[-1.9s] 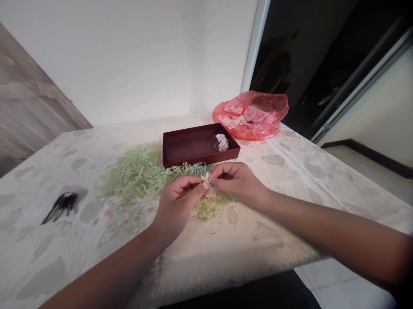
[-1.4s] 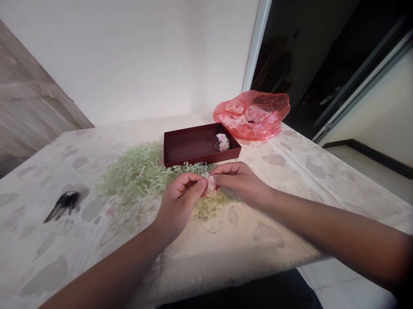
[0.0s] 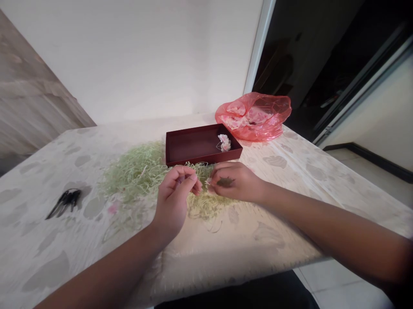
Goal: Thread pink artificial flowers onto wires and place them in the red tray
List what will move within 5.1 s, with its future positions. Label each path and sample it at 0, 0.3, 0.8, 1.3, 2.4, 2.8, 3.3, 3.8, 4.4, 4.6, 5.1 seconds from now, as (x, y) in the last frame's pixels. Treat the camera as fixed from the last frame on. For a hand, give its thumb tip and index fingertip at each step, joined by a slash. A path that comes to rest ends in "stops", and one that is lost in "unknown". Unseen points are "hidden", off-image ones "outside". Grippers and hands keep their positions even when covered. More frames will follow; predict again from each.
pink artificial flower with wire stem: (209, 184) (212, 188) (210, 195) (214, 172) (211, 178) (211, 179) (209, 180) (220, 190) (233, 222) (233, 226) (227, 208)
left hand: (195, 175)/(195, 176) (196, 174)/(197, 175) (207, 178)/(207, 181) (206, 178)/(206, 183) (207, 181)/(208, 187) (207, 182)/(208, 190) (207, 183)/(208, 191) (215, 191)/(215, 198) (228, 220)/(234, 227) (230, 223)/(233, 228) (223, 208)/(226, 211)
right hand: (211, 187)/(215, 190) (215, 176)/(215, 179) (216, 200)/(212, 203) (212, 171)/(214, 176) (211, 178)/(215, 185) (211, 180)/(214, 185) (209, 181)/(214, 185) (216, 188)/(211, 184) (215, 187)/(212, 186) (215, 190)/(212, 188) (235, 160)/(236, 161)

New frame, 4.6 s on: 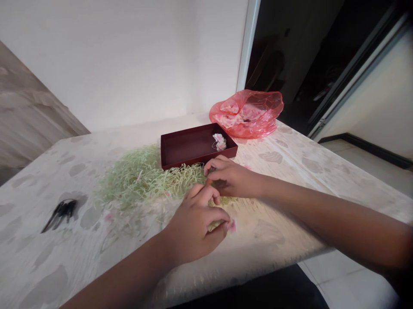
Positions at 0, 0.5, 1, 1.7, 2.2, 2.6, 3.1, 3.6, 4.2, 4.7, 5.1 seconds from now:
pink artificial flower with wire stem: (232, 226) (225, 208) stops
pink artificial flower: hidden (247, 168) (249, 169) (225, 178) (213, 180) (210, 182) (206, 180) (202, 180) stops
left hand: (229, 223)/(232, 228) (221, 209)/(224, 211) (216, 201)/(220, 205) (205, 189)/(205, 176) (202, 185)/(204, 184) (201, 186)/(207, 185) (206, 181)/(196, 166) (202, 178)/(191, 169) (204, 179)/(195, 171) stops
right hand: (212, 190)/(209, 189) (230, 159)/(232, 160) (251, 167)/(251, 168) (229, 177)/(230, 175) (216, 175)/(218, 176) (212, 176)/(213, 178) (210, 178)/(214, 177) (226, 168)/(226, 170) (227, 171)/(226, 170) (215, 177)/(204, 177) (208, 182)/(207, 179)

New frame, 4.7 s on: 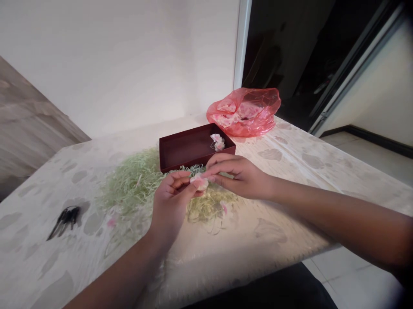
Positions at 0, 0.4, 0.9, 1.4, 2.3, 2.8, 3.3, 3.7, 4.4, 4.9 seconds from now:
pink artificial flower with wire stem: (224, 209) (224, 209) (224, 209) (224, 209) (224, 209) (224, 209) (224, 209) (225, 208) (212, 210) (213, 212)
pink artificial flower: (200, 182) (200, 183) (200, 184) (202, 185) (204, 183) (210, 184) (212, 183) (214, 177) (215, 183) (216, 184)
left hand: (201, 180)/(191, 175) (203, 181)/(193, 175) (205, 181)/(194, 176) (206, 183)/(195, 178) (203, 183)/(205, 185) (206, 189)/(206, 190) (205, 192)/(205, 193) (226, 218)/(225, 222) (207, 188)/(209, 197) (208, 189)/(210, 198)
right hand: (212, 179)/(201, 179) (205, 184)/(205, 181) (205, 184)/(206, 184) (207, 186)/(209, 187) (205, 186)/(206, 183) (204, 195)/(209, 192) (210, 184)/(212, 186) (212, 177)/(214, 181) (210, 183)/(216, 186) (210, 183)/(217, 188)

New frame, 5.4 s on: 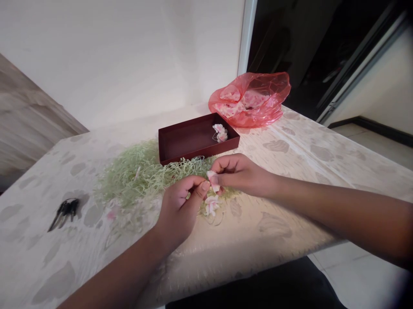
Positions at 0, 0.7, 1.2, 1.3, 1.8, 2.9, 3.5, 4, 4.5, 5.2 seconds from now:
pink artificial flower with wire stem: (212, 205) (210, 199) (217, 200) (221, 195) (227, 182) (238, 202) stops
pink artificial flower: (214, 181) (213, 181) (216, 183) (222, 175) (220, 166) (241, 215) stops
pink artificial flower: hidden hidden hidden hidden hidden hidden hidden (237, 153) (240, 154) (209, 178)
left hand: (208, 183)/(209, 194) (209, 184)/(211, 197) (211, 189)/(215, 199) (214, 193)/(214, 179) (211, 189)/(215, 189) (230, 215)/(234, 214) (226, 213)/(236, 208) (222, 205)/(230, 201) (222, 204)/(229, 202) (208, 178)/(209, 185)
right hand: (208, 184)/(214, 183) (208, 184)/(215, 184) (212, 187)/(218, 187) (214, 173)/(222, 178) (221, 159)/(227, 164) (242, 159)/(242, 160) (235, 159)/(235, 159) (248, 145)/(249, 147) (242, 153)/(244, 153) (217, 175)/(220, 176)

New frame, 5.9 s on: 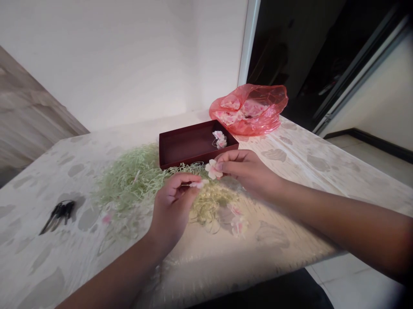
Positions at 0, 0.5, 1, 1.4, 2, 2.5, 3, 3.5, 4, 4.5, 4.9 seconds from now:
pink artificial flower: (214, 169) (206, 182) (204, 183) (205, 185) (206, 183) (208, 185) (210, 186) (210, 187) (208, 187) (208, 183) (207, 183)
left hand: (199, 184)/(200, 182) (197, 179)/(204, 182) (209, 186)/(201, 178) (210, 185)/(203, 176) (210, 186)/(204, 176) (208, 186)/(205, 177) (203, 186)/(199, 172) (209, 187)/(201, 174) (205, 185)/(201, 177) (202, 186)/(201, 180) (201, 188)/(201, 181)
right hand: (214, 167)/(217, 170) (208, 179)/(211, 181) (211, 188)/(215, 190) (210, 186)/(216, 188) (211, 190)/(213, 192) (211, 187)/(216, 189) (210, 185)/(217, 186) (211, 187)/(218, 187) (208, 182)/(208, 179) (205, 194)/(209, 191) (207, 189)/(210, 189)

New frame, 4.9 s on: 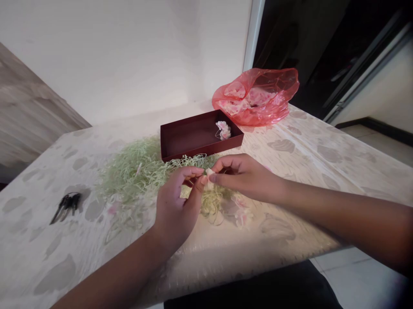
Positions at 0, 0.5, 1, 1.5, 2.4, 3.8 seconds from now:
pink artificial flower with wire stem: (240, 204) (240, 206) (217, 216) (208, 209) (218, 205) (223, 202)
pink artificial flower: (243, 218) (242, 218) (219, 224) (209, 216) (219, 212) (225, 210)
pink artificial flower: (210, 175) (221, 169) (220, 173) (217, 182) (219, 176) (218, 186)
left hand: (204, 180)/(203, 174) (232, 215)/(234, 214) (223, 193)/(224, 197) (209, 188)/(209, 204) (215, 186)/(219, 203) (215, 192)/(218, 208)
right hand: (210, 181)/(213, 182) (220, 171)/(225, 170) (217, 174)/(223, 176) (214, 185)/(220, 185) (215, 180)/(223, 180) (218, 190)/(221, 188)

